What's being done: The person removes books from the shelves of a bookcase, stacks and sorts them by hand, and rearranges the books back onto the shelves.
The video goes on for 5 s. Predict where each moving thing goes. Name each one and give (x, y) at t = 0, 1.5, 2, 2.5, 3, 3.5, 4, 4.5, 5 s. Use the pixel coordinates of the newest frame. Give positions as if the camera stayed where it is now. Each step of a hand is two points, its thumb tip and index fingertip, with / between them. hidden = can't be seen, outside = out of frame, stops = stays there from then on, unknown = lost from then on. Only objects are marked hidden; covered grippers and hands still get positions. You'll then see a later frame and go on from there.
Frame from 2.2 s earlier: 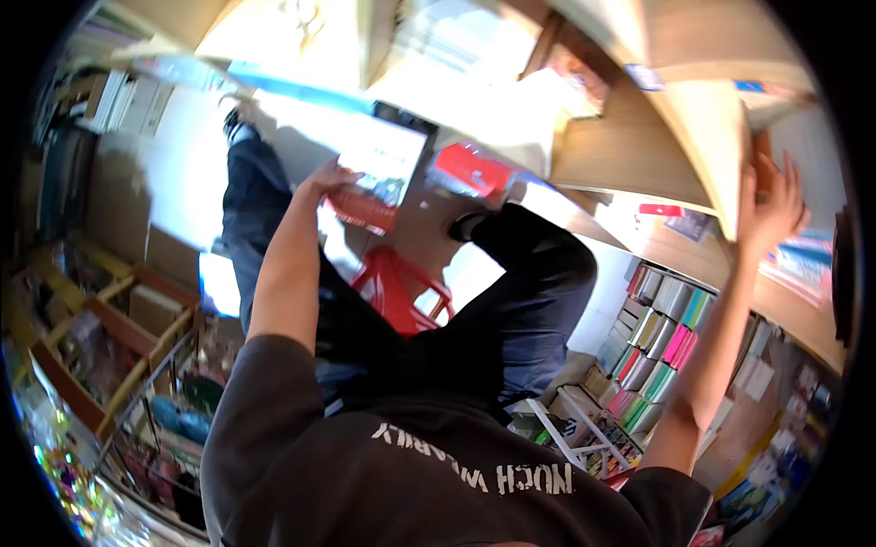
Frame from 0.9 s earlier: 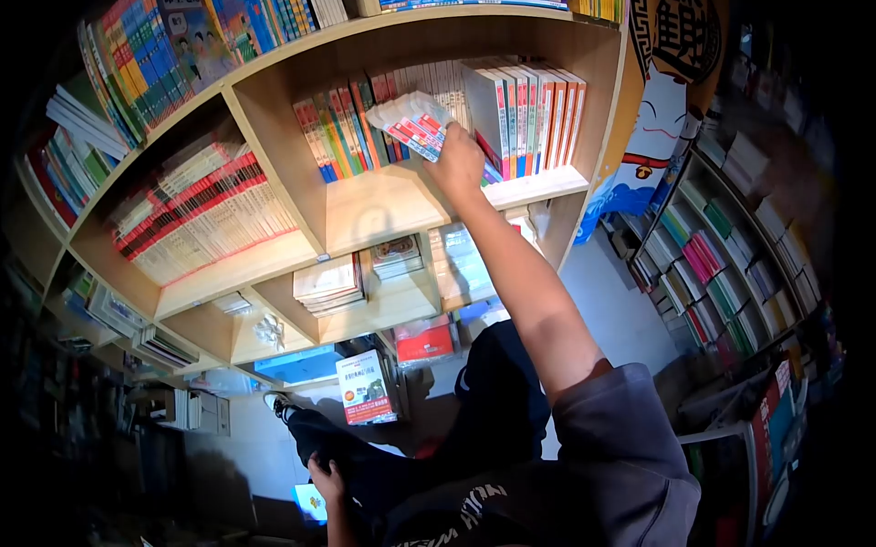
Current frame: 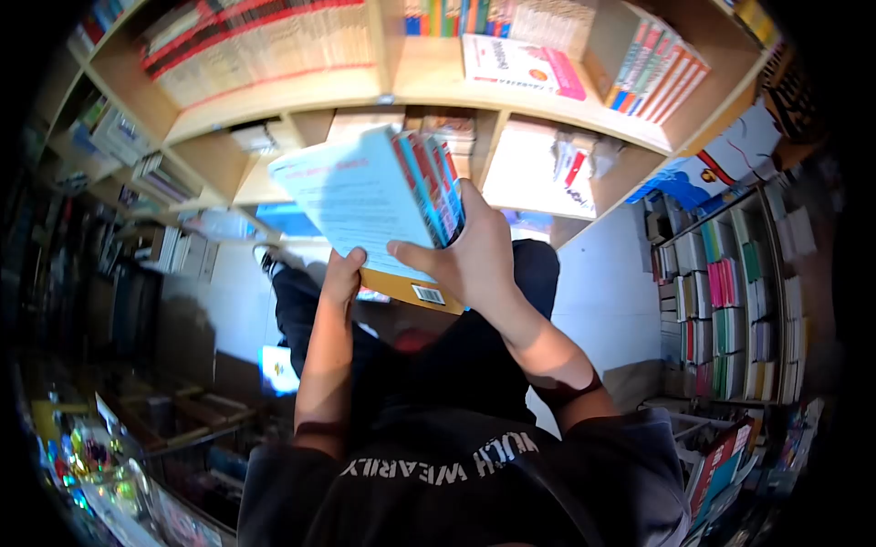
bunch of books with blue and yellow rabbit cover: (376, 212) (385, 326) (358, 262) (365, 256) stops
white and pink book: (523, 67) (523, 67) (523, 67) (523, 67) (523, 67) (523, 67) (523, 67) (514, 69) (567, 60)
left hand: (360, 248)/(364, 214) (368, 334)/(358, 322) (342, 258)/(344, 268) (350, 247)/(349, 251) (354, 248)/(356, 251) (354, 255)/(344, 256) (330, 282)/(322, 280) (340, 292)/(337, 291) (339, 296)/(337, 294)
right hand: (398, 249)/(441, 204) (406, 319)/(407, 307) (371, 250)/(375, 251) (372, 261)/(381, 263) (373, 262)/(377, 259) (380, 258)/(386, 262) (480, 192)/(488, 178) (444, 79)/(487, 59) (549, 9)/(546, 4)

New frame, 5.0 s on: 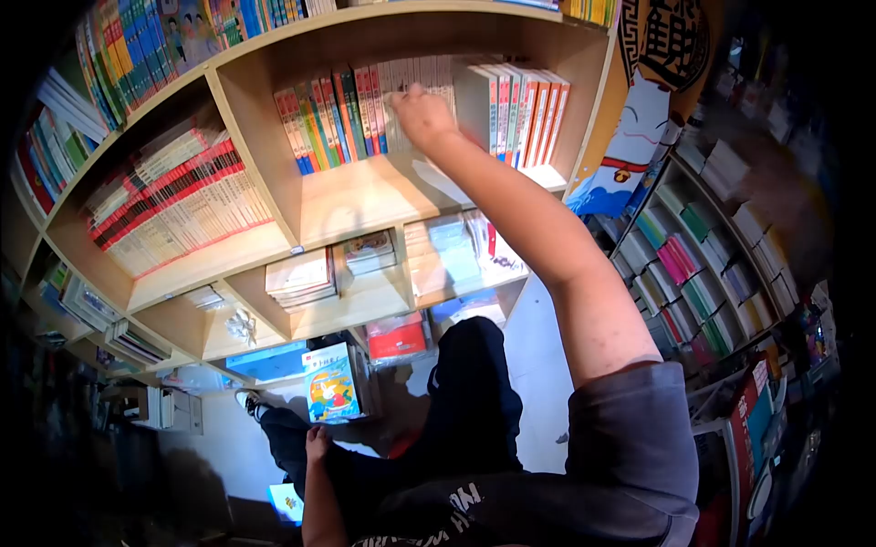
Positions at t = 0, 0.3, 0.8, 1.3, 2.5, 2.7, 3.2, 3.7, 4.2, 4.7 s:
white and pink book: (441, 148) (470, 118) (456, 119) (410, 123) (292, 421) (298, 418) hidden hidden hidden hidden
bunch of books with white and blue train cover: (500, 115) (500, 115) (486, 105) (445, 129) (349, 441) (368, 417) (384, 437) (361, 425) (324, 391) (331, 386)
left hand: (322, 425)/(320, 424) (329, 424)/(328, 423) (332, 426)/(329, 424) (340, 409)/(334, 401) (312, 424)/(348, 412) (274, 418)/(304, 409) (350, 441)/(344, 435) (331, 424)/(330, 420) (298, 380)/(313, 383) (305, 376)/(320, 380)
right hand: (405, 110)/(402, 105) (478, 79)/(491, 54) (458, 101)/(508, 66) (439, 157)/(469, 125) (371, 384)/(353, 399) (358, 370)/(339, 370) (379, 402)/(372, 406) (361, 391)/(356, 398) (324, 362)/(324, 368) (333, 357)/(333, 365)

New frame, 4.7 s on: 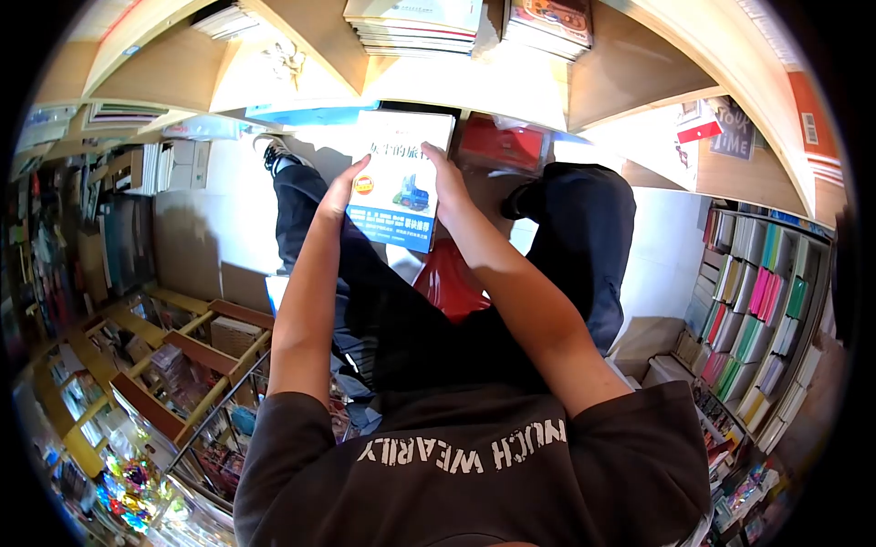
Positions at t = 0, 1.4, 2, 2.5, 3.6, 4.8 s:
bunch of books with white and blue train cover: (400, 178) (399, 170) (402, 170) (396, 171) (383, 154) (383, 154)
left hand: (366, 157)/(384, 162) (365, 137)/(388, 146) (368, 137)/(389, 144) (364, 135)/(383, 143) (391, 229)/(368, 195) (398, 230)/(367, 196)

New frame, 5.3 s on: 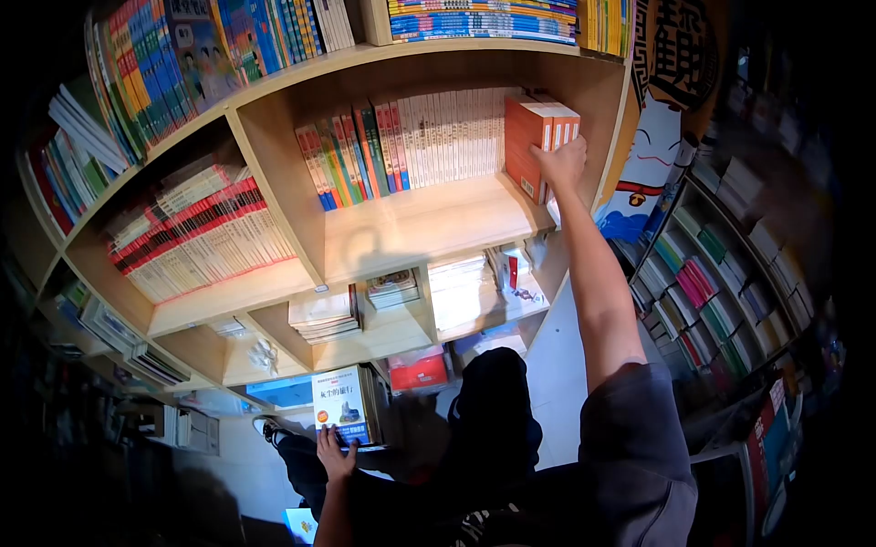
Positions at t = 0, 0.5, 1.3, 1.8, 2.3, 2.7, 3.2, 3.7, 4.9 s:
bunch of orange books: (541, 148) (499, 245) (368, 444) (373, 463) (371, 454) (358, 452) (335, 398) stops
left hand: (356, 444)/(331, 427) (377, 399)/(356, 373) (330, 462)/(343, 444) (367, 461)/(391, 447) (317, 465)/(335, 451) (336, 451)/(343, 449) (311, 391)/(325, 393) (309, 394)/(318, 401) (311, 393)/(327, 399)
right hand: (532, 148)/(579, 135) (514, 232)/(530, 194) (372, 430)/(367, 412) (406, 418)/(374, 432) (377, 418)/(368, 423) (356, 418)/(354, 422) (339, 373)/(344, 378) stops

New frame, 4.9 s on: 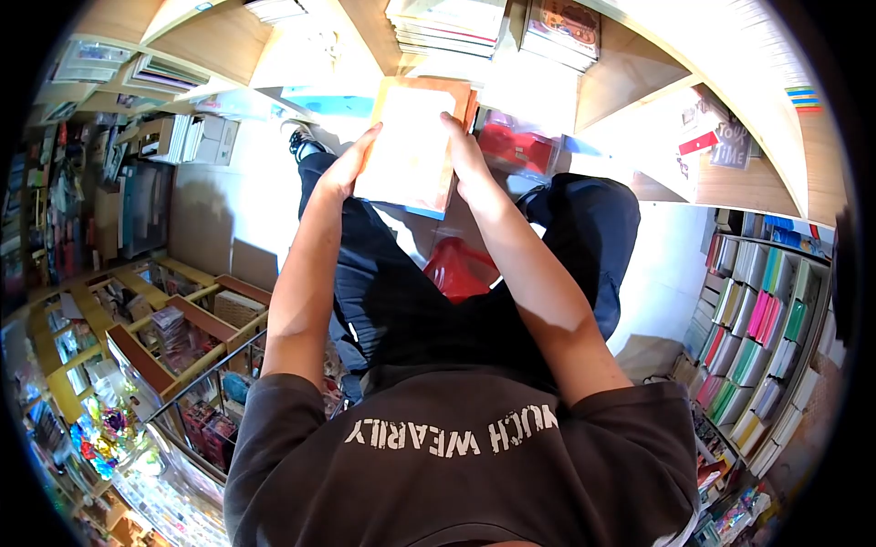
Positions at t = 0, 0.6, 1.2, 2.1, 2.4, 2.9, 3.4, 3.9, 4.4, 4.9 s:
left hand: (381, 123)/(398, 135) (386, 130)/(364, 114) (437, 126)/(417, 83) (445, 134)/(426, 90) stops
right hand: (442, 116)/(435, 122) (480, 160)/(487, 156) (609, 228)/(600, 216) (630, 213)/(617, 213) (633, 217)/(620, 218) unknown

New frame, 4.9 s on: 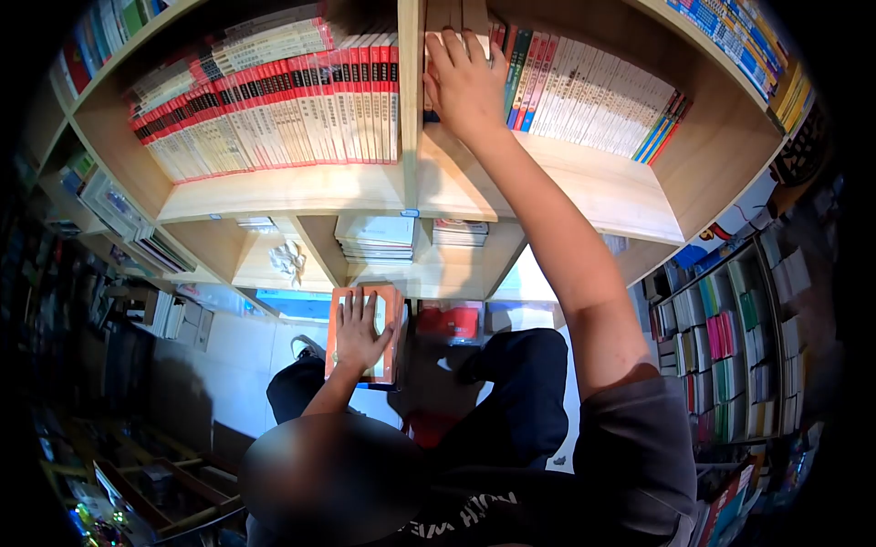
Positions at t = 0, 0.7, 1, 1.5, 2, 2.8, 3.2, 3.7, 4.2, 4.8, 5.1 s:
bunch of books with multicolored spines: (457, 66) (453, 92) (448, 117) (449, 99) (452, 93) (467, 56) (472, 75) (483, 99) (472, 89) (469, 88) (561, 198)
right hand: (430, 70)/(433, 37) (427, 55)/(447, 27) (434, 40)/(445, 37) (434, 47)/(438, 29) (433, 48)/(442, 36) (433, 57)/(490, 57) (442, 71)/(508, 65) (450, 105)/(534, 90) (439, 108)/(521, 89) (439, 114)/(511, 102) (591, 234)/(610, 216)

